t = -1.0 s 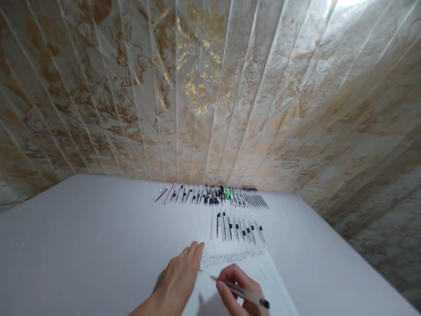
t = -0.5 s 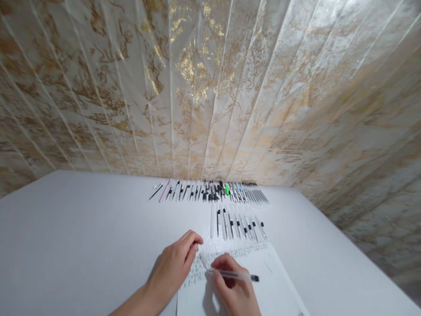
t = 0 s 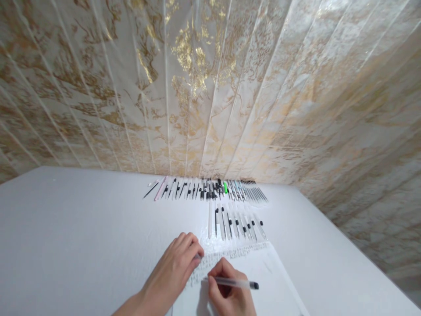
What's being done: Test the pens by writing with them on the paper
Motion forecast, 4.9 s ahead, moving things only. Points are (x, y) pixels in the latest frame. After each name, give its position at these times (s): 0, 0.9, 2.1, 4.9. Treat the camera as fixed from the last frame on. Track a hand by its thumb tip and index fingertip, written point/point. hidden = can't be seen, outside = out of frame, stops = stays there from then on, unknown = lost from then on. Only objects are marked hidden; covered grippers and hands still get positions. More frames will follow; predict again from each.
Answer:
clear gel pen with black end: (233, 282) (231, 282) (231, 283) (281, 204)
left hand: (196, 257)/(202, 264) (197, 252)/(201, 256) (198, 254)/(207, 251) (211, 252)/(218, 240)
right hand: (209, 279)/(214, 288) (207, 281)/(213, 289) (209, 281)/(214, 290) (278, 199)/(278, 198)

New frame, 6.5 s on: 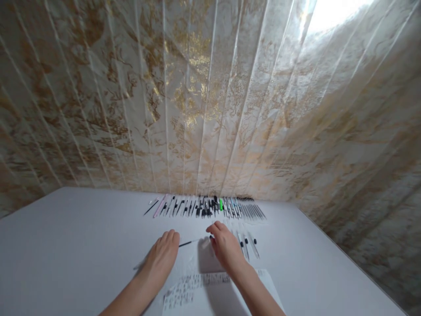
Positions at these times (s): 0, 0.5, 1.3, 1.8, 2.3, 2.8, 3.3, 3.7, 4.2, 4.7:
clear gel pen barrel: (172, 247) (175, 236) (173, 233) (177, 244) (179, 245) (180, 246) stops
thin black ink refill: (186, 243) (196, 231) hidden hidden hidden hidden hidden hidden hidden hidden
small black pen end plug: (211, 237) (211, 237) (211, 237) (208, 238) (200, 234) (193, 240) (196, 241) stops
left hand: (171, 246)/(178, 252) (175, 241)/(181, 245) (179, 233)/(185, 231) (184, 245)/(192, 243) (185, 246)/(193, 244) (186, 248)/(194, 246) (189, 248)/(195, 249) (190, 250)/(193, 255) stops
right hand: (217, 242)/(205, 234) (210, 230)/(209, 236) (216, 238)/(210, 236) (217, 236)/(209, 234) (206, 237)/(200, 237) (201, 242)/(192, 243) (201, 242)/(193, 244) (200, 243)/(194, 243) stops

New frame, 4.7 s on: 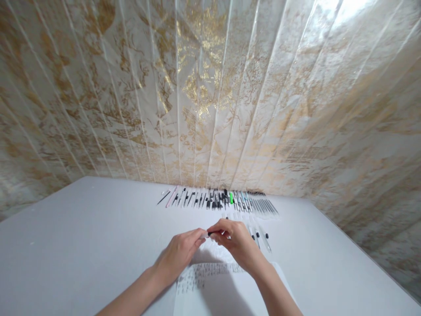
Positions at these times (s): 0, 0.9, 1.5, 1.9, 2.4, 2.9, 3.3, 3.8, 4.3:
clear gel pen barrel: (195, 235) (194, 235) (195, 235) (195, 235) (199, 235) (200, 233) (201, 234) stops
small black pen end plug: (210, 233) (210, 234) (217, 225) (210, 232) (212, 233) hidden hidden hidden hidden
right hand: (213, 235)/(206, 234) (214, 236)/(208, 235) (217, 229)/(218, 228) (211, 235)/(212, 235) (209, 231)/(212, 241) (209, 229)/(214, 240) (209, 227)/(214, 242) (209, 228)/(217, 242) (211, 227)/(221, 243)

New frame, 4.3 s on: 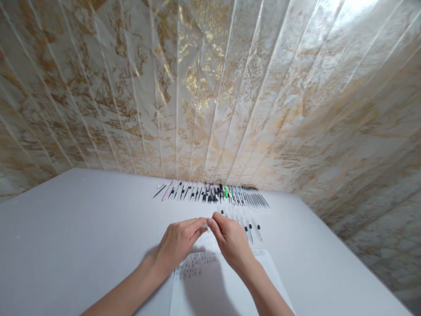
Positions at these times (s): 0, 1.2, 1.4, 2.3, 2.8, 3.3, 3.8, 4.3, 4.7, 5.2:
clear gel pen barrel: (202, 225) (224, 236) (248, 243) (229, 264) (230, 270) (228, 272) (228, 273) (227, 272) (237, 262) (238, 260)
small black pen end plug: hidden (246, 230) (274, 245) (249, 263) (249, 273) (246, 276) (246, 276) (245, 275) (257, 267) (259, 276)
left hand: (203, 227)/(205, 231) (212, 234)/(211, 240) (208, 224)/(211, 228) (197, 206)/(202, 205) (201, 205)/(198, 212) (204, 207)/(197, 217) (204, 208)/(197, 217) (204, 209)/(200, 218) (205, 215)/(202, 218) (211, 232)/(214, 231)
right hand: (209, 219)/(218, 234) (222, 227)/(220, 236) (242, 235)/(230, 240) (210, 263)/(209, 268) (208, 267)/(212, 274) (206, 268)/(209, 277) (206, 269)/(208, 278) (206, 269)/(209, 278) (217, 253)/(216, 263) (226, 249)/(221, 249)

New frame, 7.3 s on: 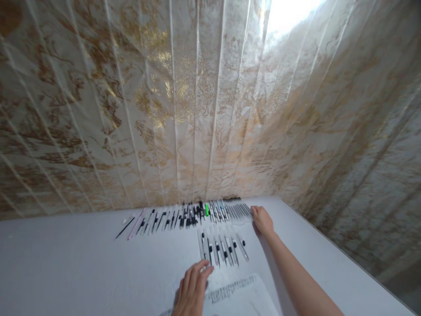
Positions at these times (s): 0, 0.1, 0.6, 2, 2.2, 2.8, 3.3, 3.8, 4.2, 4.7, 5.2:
clear gel pen barrel: (200, 246) (200, 246) (202, 246) (146, 255) (147, 255) (149, 263) (158, 259) (162, 265) (166, 263) (167, 260) (165, 263)
thin black ink refill: (204, 251) (204, 251) hidden (183, 252) (186, 245) (182, 248) hidden hidden hidden hidden hidden
small black pen end plug: (203, 235) (203, 235) hidden hidden hidden hidden hidden (188, 263) (192, 244) (185, 248) (188, 251)
left hand: (209, 300)/(209, 265) (201, 287)/(203, 255) (206, 253)/(207, 236) (143, 261)/(145, 261) (144, 261)/(145, 262) (151, 264)/(150, 267) (160, 261)/(161, 266) (162, 266)/(163, 271) (164, 266)/(165, 273) (164, 263)/(166, 271) (166, 267)/(174, 270)
right hand: (250, 210)/(252, 208) (253, 210)/(254, 208) (255, 216)/(252, 210) (204, 241)/(199, 248) (205, 237)/(202, 243) (197, 237)/(198, 242) (194, 286)/(184, 275) (193, 270)/(187, 273) (187, 252)/(191, 250) (177, 252)/(185, 250) (181, 254)/(187, 255)

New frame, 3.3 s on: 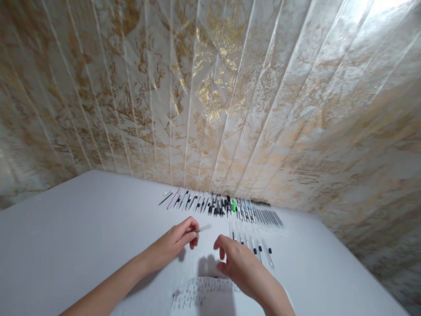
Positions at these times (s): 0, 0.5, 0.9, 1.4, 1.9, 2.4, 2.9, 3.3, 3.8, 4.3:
clear gel pen barrel: (195, 232) (197, 238) (201, 237) (203, 235) (202, 237) stops
small black pen end plug: hidden (217, 245) (224, 230) (220, 231) (221, 234) stops
left hand: (198, 233)/(198, 238) (198, 239)/(198, 243) (202, 238)/(201, 245) (203, 236)/(204, 243) (205, 240)/(210, 245) (204, 242)/(212, 240) stops
right hand: (221, 266)/(213, 254) (223, 253)/(218, 252) (223, 234)/(226, 234) (218, 231)/(223, 232) (220, 234)/(223, 237) (221, 226)/(228, 249) (223, 224)/(228, 247) (222, 223)/(227, 246) (223, 224)/(229, 247) (222, 228)/(230, 244)

